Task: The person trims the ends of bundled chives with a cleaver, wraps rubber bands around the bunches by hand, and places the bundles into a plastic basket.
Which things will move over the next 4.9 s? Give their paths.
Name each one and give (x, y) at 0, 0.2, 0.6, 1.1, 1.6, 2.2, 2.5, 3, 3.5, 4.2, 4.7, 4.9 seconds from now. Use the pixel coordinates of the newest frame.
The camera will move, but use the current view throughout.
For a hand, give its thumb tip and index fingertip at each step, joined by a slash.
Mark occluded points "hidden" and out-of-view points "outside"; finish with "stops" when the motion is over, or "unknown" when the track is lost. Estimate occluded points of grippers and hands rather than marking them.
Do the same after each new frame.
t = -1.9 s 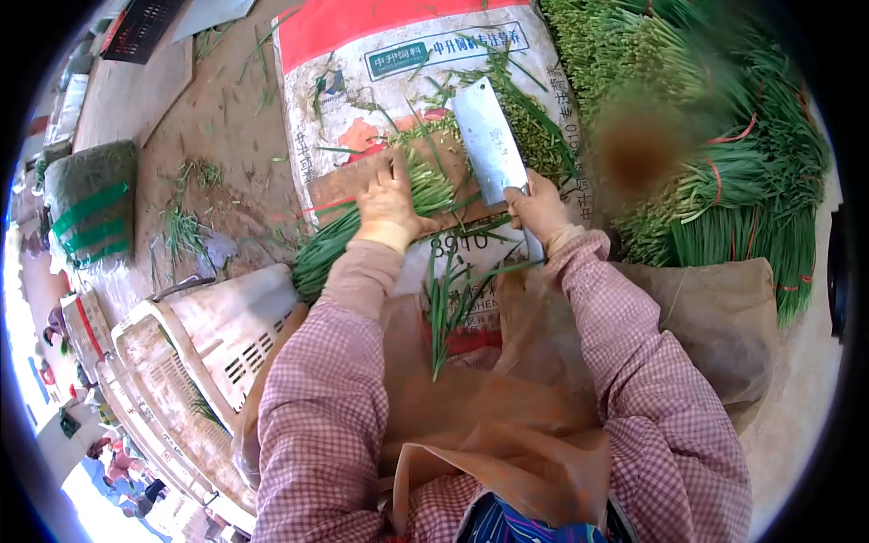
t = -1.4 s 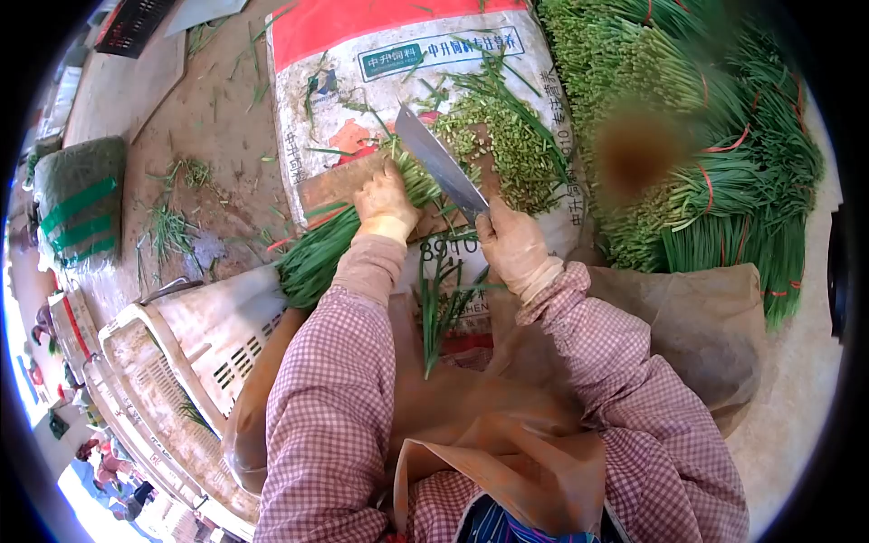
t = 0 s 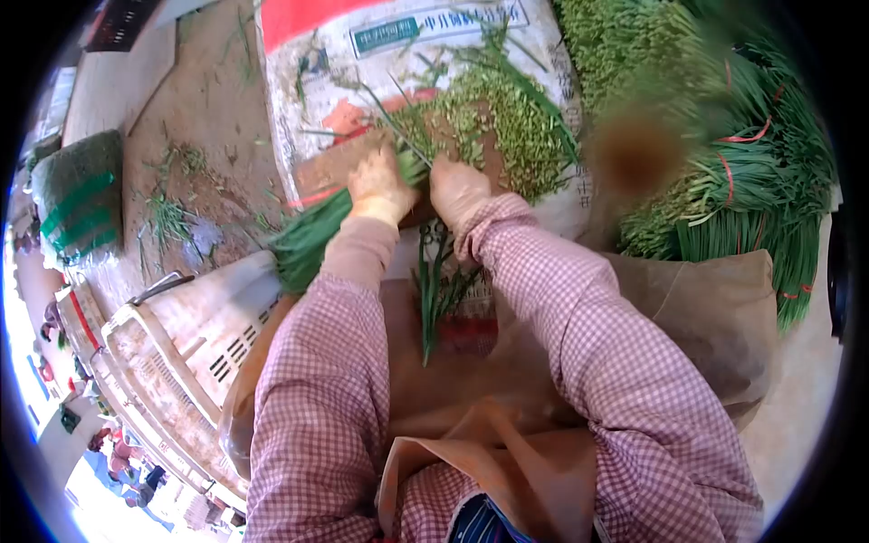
steel cleaver: (403, 136) (412, 131) (527, 132) stops
chive bundle with red band: (344, 217) (350, 210) (350, 209) (365, 173) outside outside (341, 494) (337, 536) (365, 542) outside (366, 540) (361, 539)
few loose chive stalks: (430, 299) (430, 299) (437, 308) (501, 142) (684, 244) (441, 494) (403, 427) (394, 467) (427, 431) (425, 434) (408, 427) (407, 424)
left hand: (414, 189)/(388, 142) (404, 213)/(363, 139) (391, 218)/(348, 154) (382, 164)/(316, 112) outside outside/(340, 534) (284, 520)/(266, 471) (299, 531)/(252, 510) (322, 535)/(296, 534) (332, 540)/(308, 539) (331, 536)/(310, 538) (325, 533)/(301, 534)
right hand: (440, 175)/(444, 174) (456, 165)/(465, 162) (438, 298)/(418, 292) (486, 171)/(491, 159) outside/(661, 538) outside outside/(380, 533) outside outside/(415, 542) (401, 538)/outside (388, 531)/(382, 532) (380, 526)/(364, 531)

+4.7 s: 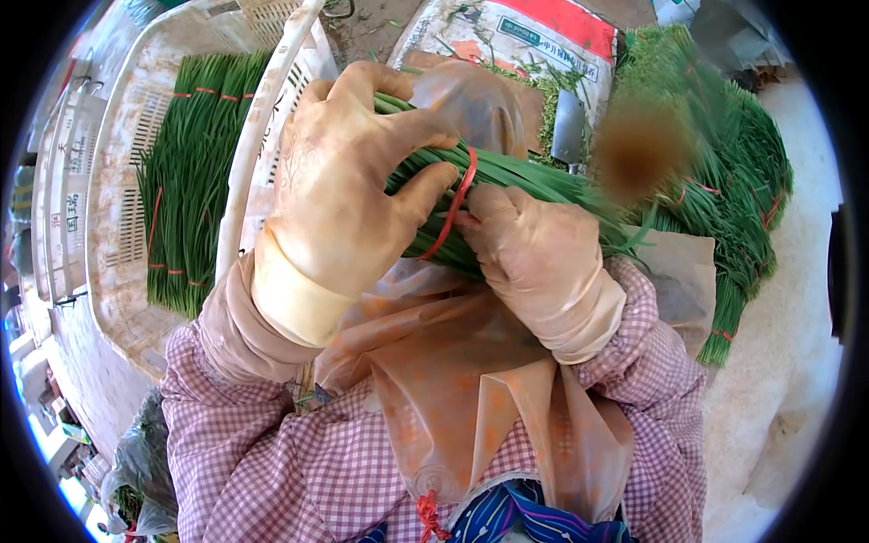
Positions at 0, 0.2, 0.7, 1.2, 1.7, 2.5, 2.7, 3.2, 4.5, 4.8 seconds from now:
chive bundle with red band: (482, 193) (478, 186) (470, 209) (457, 204) (448, 209) (398, 216) (394, 215) (398, 240) (592, 141) (621, 128)
few loose chive stalks: (456, 210) (461, 201) (471, 226) (433, 213) (444, 217) hidden hidden hidden hidden hidden
left hand: (430, 171)/(438, 130) (421, 167)/(430, 119) (399, 183)/(403, 121) (396, 178)/(388, 153) (348, 167)/(372, 121) (346, 180)/(379, 109) (347, 187)/(382, 116) (354, 202)/(389, 119) (514, 223)/(469, 66) (673, 170)/(645, 76)
right hand: (484, 221)/(486, 210) (471, 215)/(476, 188) (497, 246)/(513, 245) (477, 234)/(484, 230) (486, 244)/(506, 239) (413, 223)/(403, 194) (408, 229)/(398, 188) (410, 251)/(419, 227) (588, 212)/(592, 111) (596, 207)/(637, 114)

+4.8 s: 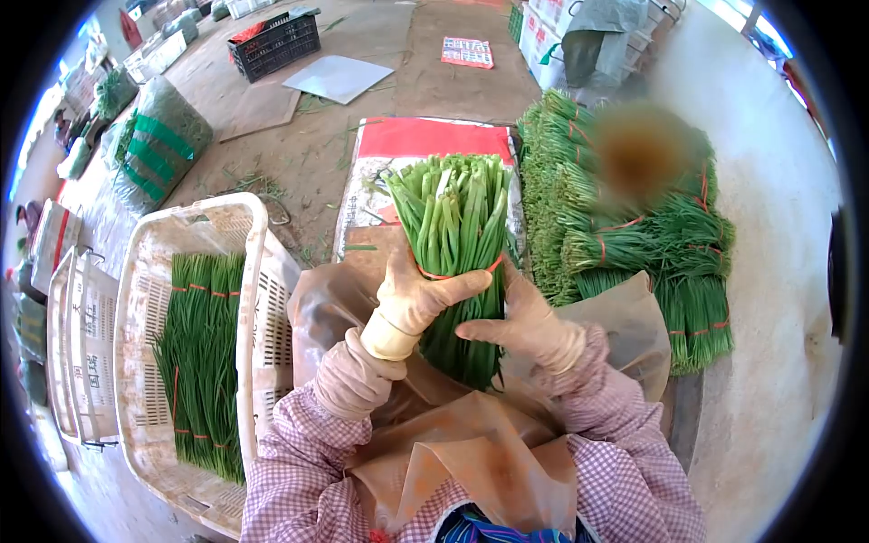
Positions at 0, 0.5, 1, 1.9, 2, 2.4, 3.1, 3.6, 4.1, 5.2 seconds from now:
chive bundle with red band: (458, 265) (451, 263) (453, 271) (346, 252) (336, 244) (375, 249) (392, 241) (389, 238) (404, 240) (403, 230)
left hand: (490, 279)/(462, 215) (484, 280)/(441, 215) (482, 293)/(448, 230) (349, 236)/(358, 194) (312, 221)/(338, 191) (293, 216)/(322, 186) (314, 199)/(329, 188) (319, 198)/(334, 190) (324, 191)/(334, 186) (321, 189)/(330, 183)
right hand: (462, 327)/(483, 237) (505, 252)/(505, 232) (585, 228)/(572, 226) (372, 320)/(402, 195) (392, 303)/(409, 175) (553, 279)/(549, 280) (494, 300)/(496, 287) (461, 266)/(473, 259) (545, 258)/(538, 255) (474, 283)/(479, 275)

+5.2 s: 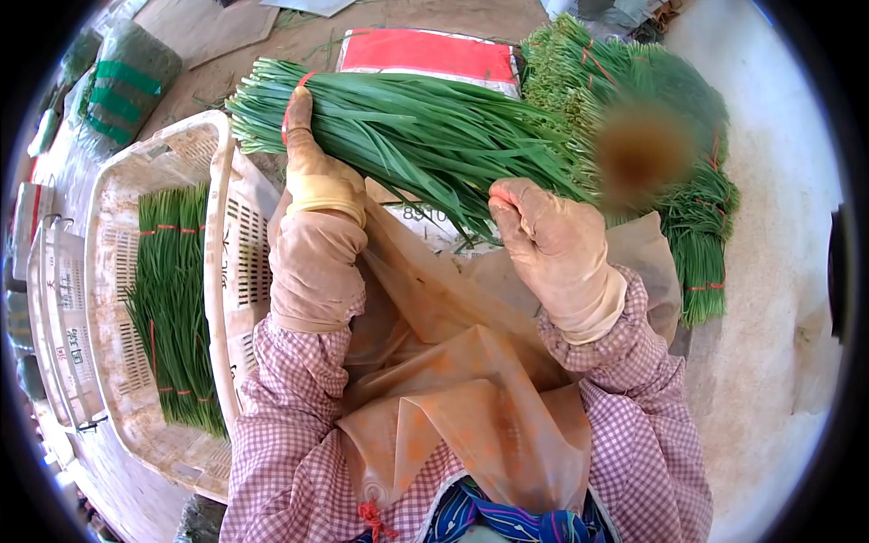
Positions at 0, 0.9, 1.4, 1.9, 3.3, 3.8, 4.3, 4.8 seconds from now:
chive bundle with red band: (401, 138) (403, 142) (404, 145) (393, 143) (400, 132) (304, 114) (120, 302) (199, 310)
left hand: (299, 91)/(311, 85) (311, 90)/(323, 87) (332, 88)/(333, 97) (332, 90)/(335, 105) (339, 91)/(334, 118) (222, 72)/(227, 66) (123, 291)/(92, 259) (209, 297)/(180, 280)
right hand: (497, 207)/(505, 196) (475, 189)/(478, 183) (581, 191)/(571, 183) (522, 226)/(515, 220) (443, 188)/(451, 175) (547, 186)/(544, 163) (468, 273)/(467, 258) (445, 221)/(442, 213)

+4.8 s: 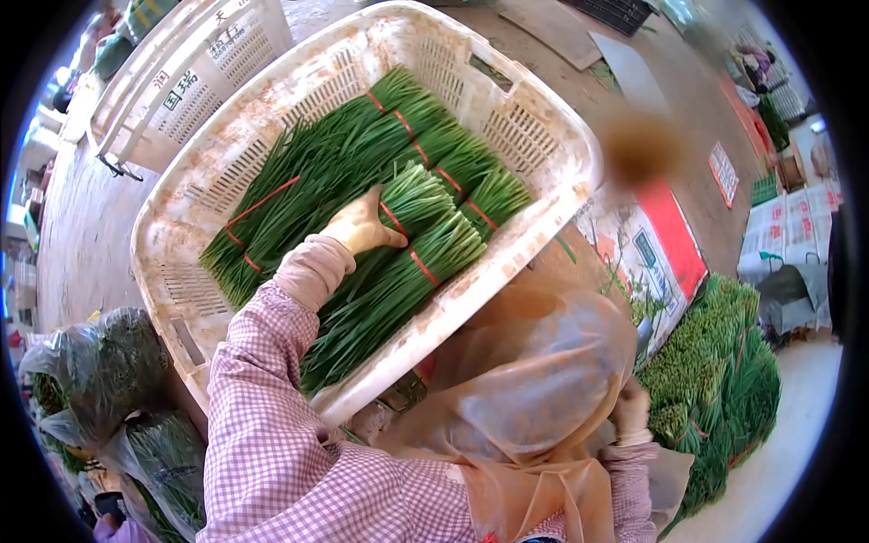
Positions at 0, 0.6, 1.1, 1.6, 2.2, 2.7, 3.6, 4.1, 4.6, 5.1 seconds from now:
chive bundle with red band: (373, 238) (371, 220) (375, 218) (384, 218) (394, 239) hidden hidden hidden hidden (575, 351)
chive bundle with red band: hidden hidden hidden hidden hidden (733, 513) (733, 513) (733, 513) (732, 469) (774, 434)
left hand: (405, 245)/(378, 187) (400, 235)/(377, 179) (406, 228)/(393, 183) (422, 225)/(396, 179) (426, 231)/(430, 179) (683, 455)/(710, 424) (677, 447)/(706, 422) (632, 422)/(635, 419) (597, 433)/(598, 430) (738, 387)/(757, 331)
right hand: (610, 384)/(611, 375) (422, 267)/(407, 258) (420, 263)/(417, 257) (428, 227)/(420, 216) (579, 372)/(567, 359) (690, 475)/(701, 466) (650, 482)/(650, 474) (615, 475)/(612, 470) (669, 442)/(686, 419) (765, 391)/(775, 365)

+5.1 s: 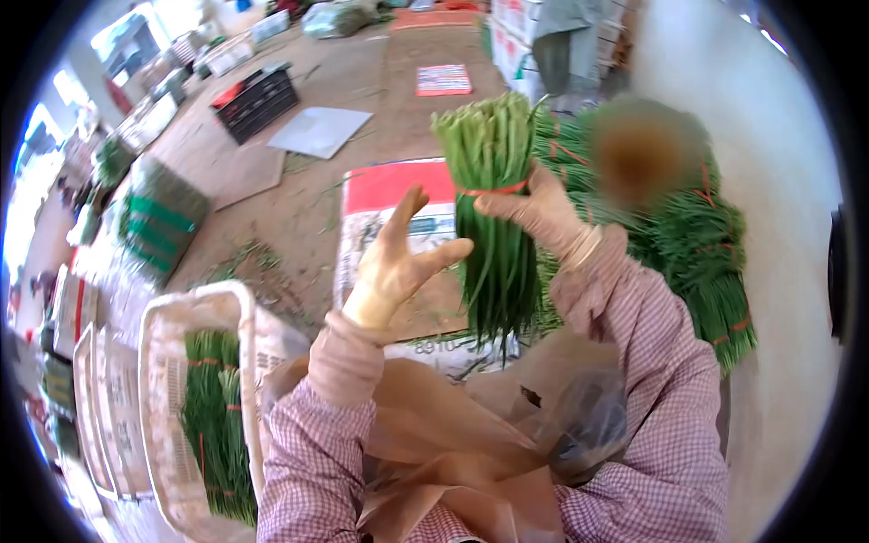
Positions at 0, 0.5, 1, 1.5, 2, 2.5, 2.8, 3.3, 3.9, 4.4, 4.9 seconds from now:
steel cleaver: (489, 288) (489, 288) (492, 294) (454, 271) (449, 281) (431, 299) (418, 299) (477, 288) (478, 300) stops
chive bundle with red band: (497, 224) (387, 285) (396, 286) (396, 281) (390, 287) (389, 284) (392, 287) (395, 288) (356, 298) (274, 426) (320, 377)
left hand: (459, 247)/(417, 192) (403, 294)/(379, 256) (412, 326)/(392, 287) (414, 325)/(399, 286) (413, 330)/(393, 290) (414, 324)/(398, 300) (413, 326)/(396, 300) (408, 318)/(386, 295) (342, 300)/(363, 232) (402, 360)/(387, 282) (424, 331)/(365, 274)
right hand: (478, 203)/(484, 160) (417, 320)/(418, 312) (508, 334)/(519, 307) (473, 298)/(477, 293) (460, 305)/(467, 309) (450, 313)/(457, 317) (439, 320)/(442, 323) (490, 304)/(504, 294) (429, 340)/(424, 297) (425, 394)/(412, 350) (464, 315)/(467, 296)

